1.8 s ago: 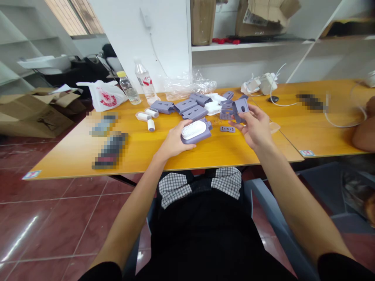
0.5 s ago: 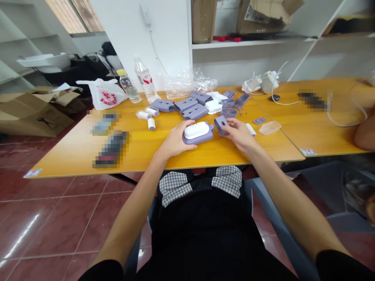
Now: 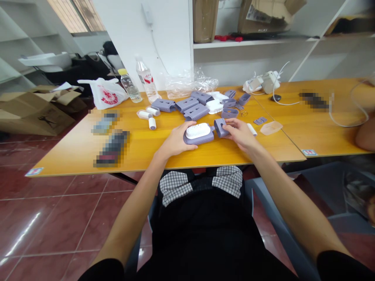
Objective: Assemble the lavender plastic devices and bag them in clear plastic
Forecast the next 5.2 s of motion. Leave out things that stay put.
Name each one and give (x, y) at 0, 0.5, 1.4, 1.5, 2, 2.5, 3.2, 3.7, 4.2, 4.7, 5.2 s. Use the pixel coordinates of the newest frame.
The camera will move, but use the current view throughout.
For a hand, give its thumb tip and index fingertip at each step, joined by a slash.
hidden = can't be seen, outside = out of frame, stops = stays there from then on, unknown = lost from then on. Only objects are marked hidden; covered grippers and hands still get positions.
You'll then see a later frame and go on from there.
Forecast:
right hand: (221, 126)/(223, 123) (215, 128)/(219, 125) (219, 125)/(222, 123) (219, 125)/(222, 123) (218, 125)/(221, 124) (218, 126)/(220, 123) (214, 130)/(219, 127) (211, 130)/(214, 126) (211, 132)/(213, 127) (210, 133)/(214, 123) (214, 130)/(212, 120)

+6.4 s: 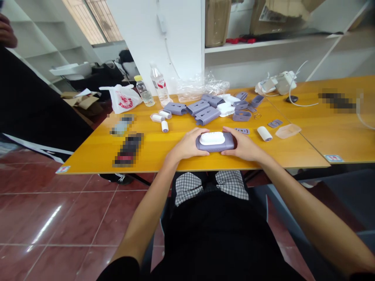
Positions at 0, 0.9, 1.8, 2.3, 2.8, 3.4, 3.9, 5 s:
lavender device body with white brush: (213, 141) (210, 132) (210, 132) (210, 132) (210, 132) (210, 132) (213, 138) (219, 136)
lavender end cap: (230, 140) (227, 132) (228, 132) (228, 132) (228, 132) (228, 132) (231, 138) (237, 134)
left hand: (208, 154)/(209, 133) (201, 146)/(190, 124) (192, 146)/(189, 135) (193, 146)/(190, 135) (194, 146)/(191, 134) (194, 146)/(194, 135) (194, 147)/(193, 137) (198, 150)/(205, 139)
right hand: (221, 152)/(222, 127) (220, 141)/(219, 124) (229, 145)/(229, 135) (232, 146)/(230, 136) (232, 145)/(230, 135) (232, 147)/(231, 130) (232, 148)/(228, 135) (223, 106)/(219, 105)

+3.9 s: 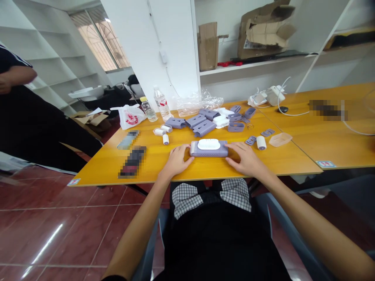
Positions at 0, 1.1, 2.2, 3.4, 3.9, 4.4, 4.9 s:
lavender device body with white brush: (208, 148) (212, 147) (212, 147) (217, 144) (227, 138) stops
lavender end cap: (224, 148) (226, 145) (226, 145) (232, 142) (241, 138) stops
clear plastic bag: hidden (211, 103) (199, 113) (188, 141) (194, 147) (199, 151) (196, 154)
left hand: (193, 158)/(192, 148) (196, 160)/(202, 149) (180, 140)/(177, 127) (189, 158)/(189, 145) (176, 153)/(180, 153) (189, 168)/(191, 156) (170, 151)/(169, 146)
right hand: (228, 158)/(224, 145) (219, 119)/(216, 117) (204, 157)/(195, 139) (229, 152)/(225, 145) (234, 149)/(235, 137) (224, 155)/(220, 155) (226, 148)/(229, 152)

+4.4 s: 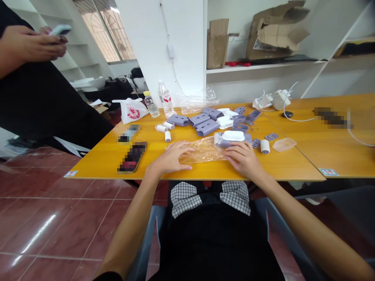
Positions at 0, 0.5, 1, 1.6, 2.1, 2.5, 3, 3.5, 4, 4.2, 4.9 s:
lavender device body with white brush: (232, 139) (232, 139) (232, 139) (232, 139) (232, 139) (232, 139) (233, 141) (235, 145) (239, 150) (235, 151) (234, 151)
lavender end cap: (248, 140) (248, 140) (248, 140) (248, 140) (248, 140) (248, 140) (248, 141) (254, 143) (256, 147) (253, 148) (251, 149)
clear plastic bag: (202, 151) (200, 154) (192, 162) (192, 159) (192, 160) (194, 159) (193, 158) (192, 158) (191, 158) (190, 158) (188, 156)
left hand: (190, 167)/(194, 155) (173, 149)/(172, 144) (214, 167)/(215, 150) (208, 163)/(209, 153) (204, 160)/(205, 160) (204, 156)/(204, 158) (204, 154)/(204, 156) (203, 153)/(203, 155) (202, 152)/(202, 153) (203, 152)/(203, 154) (202, 150)/(202, 151)
right hand: (227, 156)/(223, 156) (231, 149)/(234, 153) (222, 161)/(225, 152) (226, 167)/(223, 151) (228, 179)/(222, 178) (234, 149)/(231, 137) (237, 150)/(237, 130) (240, 156)/(239, 137) (244, 161)/(242, 144) (241, 162)/(238, 145) (240, 162)/(237, 145)

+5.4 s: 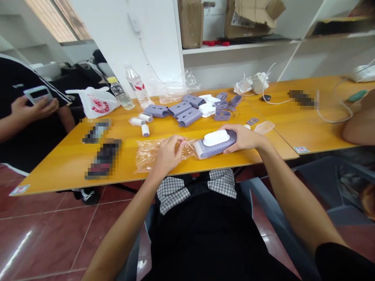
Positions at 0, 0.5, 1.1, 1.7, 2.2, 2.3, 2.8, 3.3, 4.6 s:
lavender device body with white brush: (215, 142) (210, 139) (210, 141) (206, 142) (198, 144) (198, 145) (194, 145) (197, 140) (204, 151)
lavender end cap: (232, 137) (227, 136) (226, 136) (222, 138) (213, 143) (214, 144) (208, 145) (211, 138) (219, 150)
clear plastic bag: (166, 153) (159, 156) (162, 156) (161, 155) (158, 152) (158, 152) (155, 150) (161, 146) (165, 150)
left hand: (183, 142)/(184, 143) (189, 146)/(189, 141) (191, 146)/(192, 144) (196, 141)/(195, 142) (198, 156)/(194, 132) (199, 155)/(195, 133) (202, 158)/(201, 131) (203, 151)/(205, 127) (201, 161)/(212, 140)
right hand: (224, 153)/(218, 136) (215, 150)/(213, 132) (214, 152)/(212, 133) (210, 154)/(208, 136) (202, 155)/(199, 138) (202, 155)/(198, 139) (199, 157)/(193, 135) (204, 150)/(205, 131) (212, 134)/(218, 128)

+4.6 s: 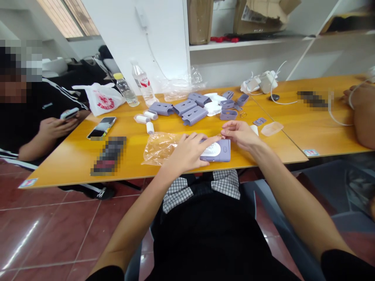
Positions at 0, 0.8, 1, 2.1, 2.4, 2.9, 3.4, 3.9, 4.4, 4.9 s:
lavender device body with white brush: (210, 151) (205, 146) (199, 148) (201, 149) (198, 141) (199, 143) (195, 140) (195, 138) stops
lavender end cap: (225, 150) (220, 144) (213, 147) (213, 148) (211, 137) (211, 140) (205, 136) stops
clear plastic bag: (169, 148) (167, 149) (158, 156) (164, 148) (166, 147) (166, 147) (161, 147) (159, 149) (157, 150) (161, 146)
left hand: (206, 161)/(218, 139) (204, 158)/(212, 135) (200, 159)/(207, 135) (209, 160)/(210, 132) (209, 153)/(208, 126) (208, 157)/(213, 128) (205, 148)/(208, 128) (205, 143)/(204, 123) (206, 140)/(202, 119) (205, 145)/(206, 124)
right hand: (218, 133)/(224, 128) (217, 134)/(220, 127) (218, 131)/(224, 126) (211, 159)/(208, 140) (216, 133)/(219, 128) (214, 135)/(214, 132) (212, 146)/(217, 142) (205, 142)/(208, 145) (211, 137)/(216, 141) (210, 138)/(211, 136)

